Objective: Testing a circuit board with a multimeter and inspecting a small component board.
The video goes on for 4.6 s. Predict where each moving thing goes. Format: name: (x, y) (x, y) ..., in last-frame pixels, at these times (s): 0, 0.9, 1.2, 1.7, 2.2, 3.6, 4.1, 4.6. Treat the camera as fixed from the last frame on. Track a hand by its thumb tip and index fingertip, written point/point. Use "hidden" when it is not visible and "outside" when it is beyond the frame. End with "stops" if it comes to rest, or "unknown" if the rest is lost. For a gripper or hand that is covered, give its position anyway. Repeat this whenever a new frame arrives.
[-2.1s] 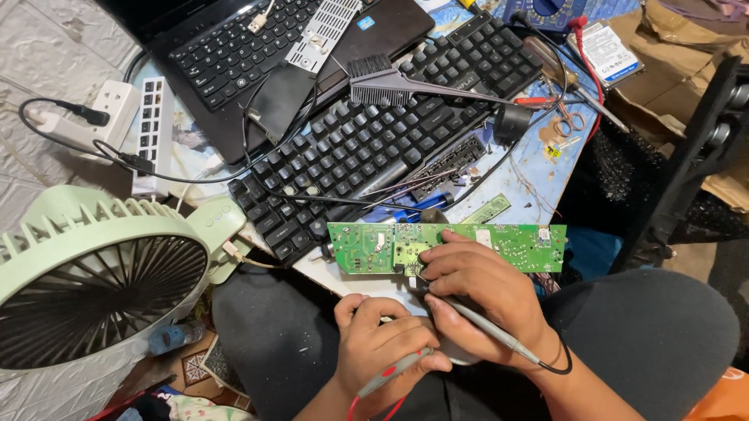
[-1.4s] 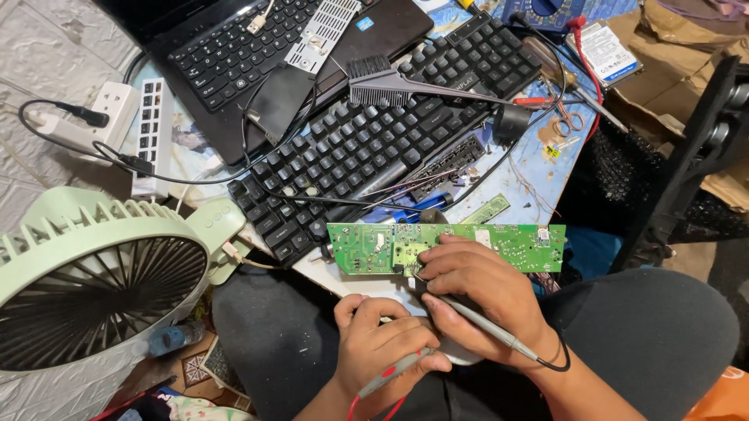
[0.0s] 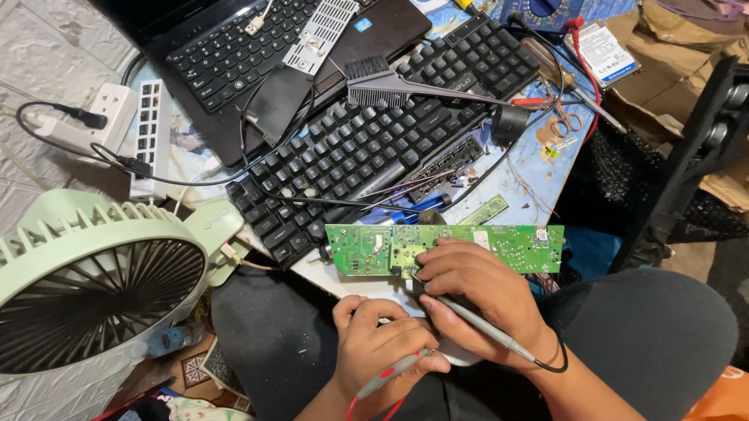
grey multimeter probe with black lead: (483, 325) (485, 327) (487, 328) (485, 328) (484, 325) (505, 329) (522, 387) (517, 376)
right hand: (427, 300)/(428, 297) (434, 304)/(431, 300) (435, 303)/(432, 301) (434, 304)/(431, 302) (432, 301)/(430, 298) (446, 305)/(446, 297) (475, 357)/(467, 354) (462, 346)/(456, 344)

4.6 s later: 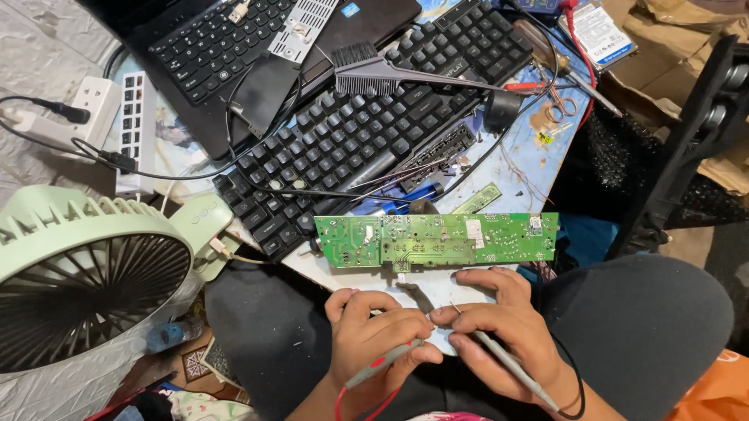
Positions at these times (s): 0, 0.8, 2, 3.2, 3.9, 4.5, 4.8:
grey multimeter probe with black lead: (510, 365) (514, 362) (515, 357) (473, 313) stops
right hand: (455, 335)/(450, 334) (458, 335)/(451, 331) (458, 331)/(452, 326) (415, 292)/(420, 289) (417, 290)/(418, 287) (419, 290)/(422, 289) (420, 290)/(425, 289)

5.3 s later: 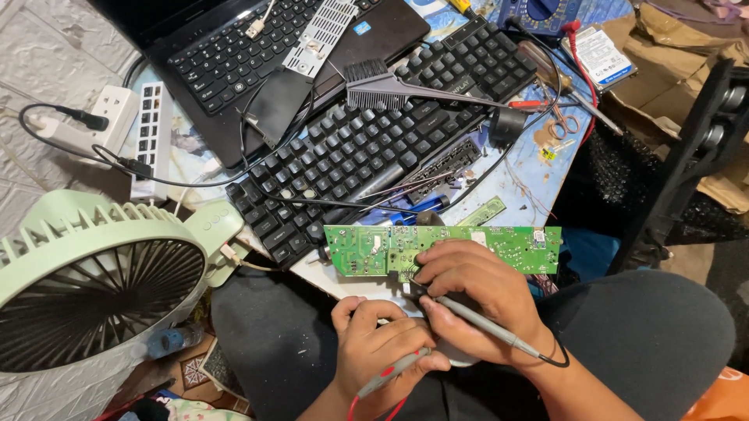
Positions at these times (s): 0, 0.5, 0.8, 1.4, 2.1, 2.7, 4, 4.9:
grey multimeter probe with black lead: (485, 323) (485, 322) (483, 323) (490, 320) (523, 375) (528, 372) (529, 372) (555, 366)
right hand: (427, 300)/(430, 301) (428, 301)/(431, 300) (425, 302)/(430, 301) (429, 298)/(433, 298) (478, 351)/(462, 357) (480, 343)/(461, 351) (479, 343)/(458, 345) (504, 340)/(493, 302)

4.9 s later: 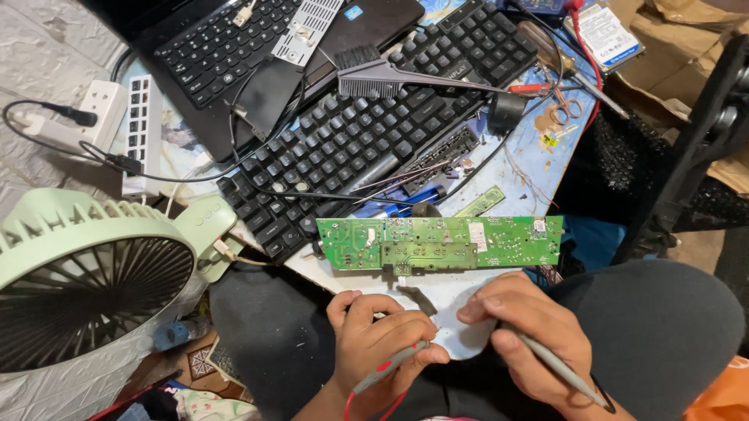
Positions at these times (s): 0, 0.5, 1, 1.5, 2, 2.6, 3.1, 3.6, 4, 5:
grey multimeter probe with black lead: (552, 361) (479, 329) (474, 325) (476, 325) (478, 323) (481, 325) (478, 325) (479, 323) (555, 371) (520, 364)
right hand: (501, 335)/(489, 295) (423, 301)/(422, 300) (419, 300)/(425, 295) (422, 298)/(427, 295) (422, 295)/(428, 293) (425, 299)/(428, 299) (424, 301)/(425, 297) (421, 298)/(427, 296) (509, 338)/(500, 310) (472, 336)/(456, 337)

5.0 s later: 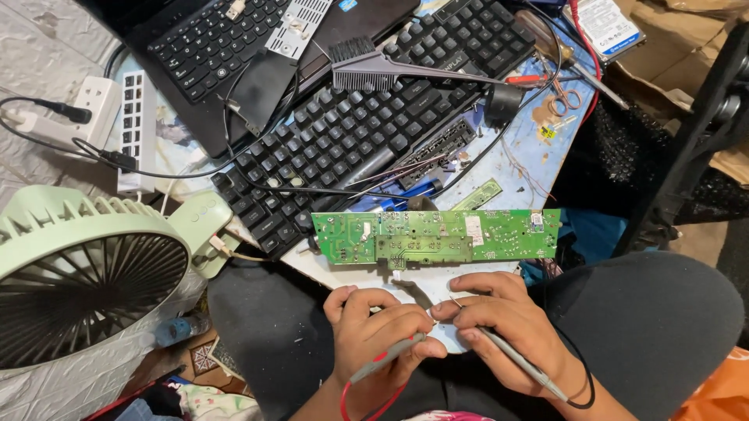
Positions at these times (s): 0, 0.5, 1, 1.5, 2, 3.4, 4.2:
grey multimeter probe with black lead: (516, 358) (517, 357) (518, 358) (519, 360) (555, 349) (470, 315) (474, 317)
right hand: (468, 330)/(453, 331) (469, 329)/(454, 331) (470, 330)/(454, 334) (471, 329)/(455, 334) (492, 325)/(477, 295) (414, 292)/(416, 287) (418, 291)/(417, 290)

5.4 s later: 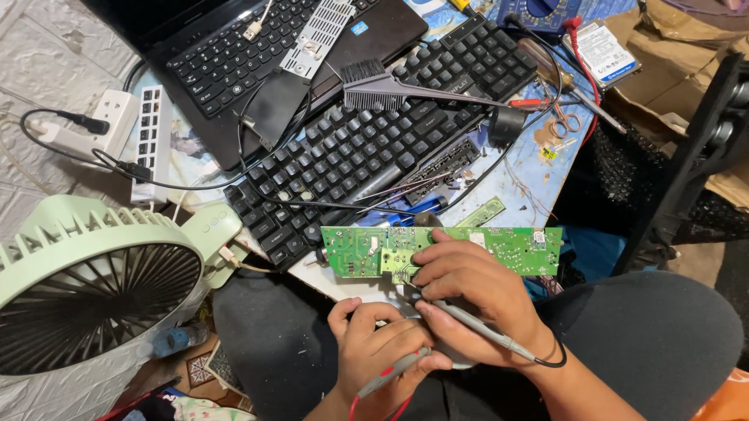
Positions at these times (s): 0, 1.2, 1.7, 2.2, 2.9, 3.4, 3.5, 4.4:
grey multimeter probe with black lead: (482, 329) (478, 326) (552, 363) (519, 370) (522, 371) (526, 367) (526, 367) (538, 343)
right hand: (425, 303)/(424, 300) (421, 302)/(422, 299) (514, 334)/(503, 310) (476, 346)/(460, 353) (476, 341)/(462, 349) (474, 338)/(459, 343) (473, 337)/(455, 343) (476, 314)/(486, 301)

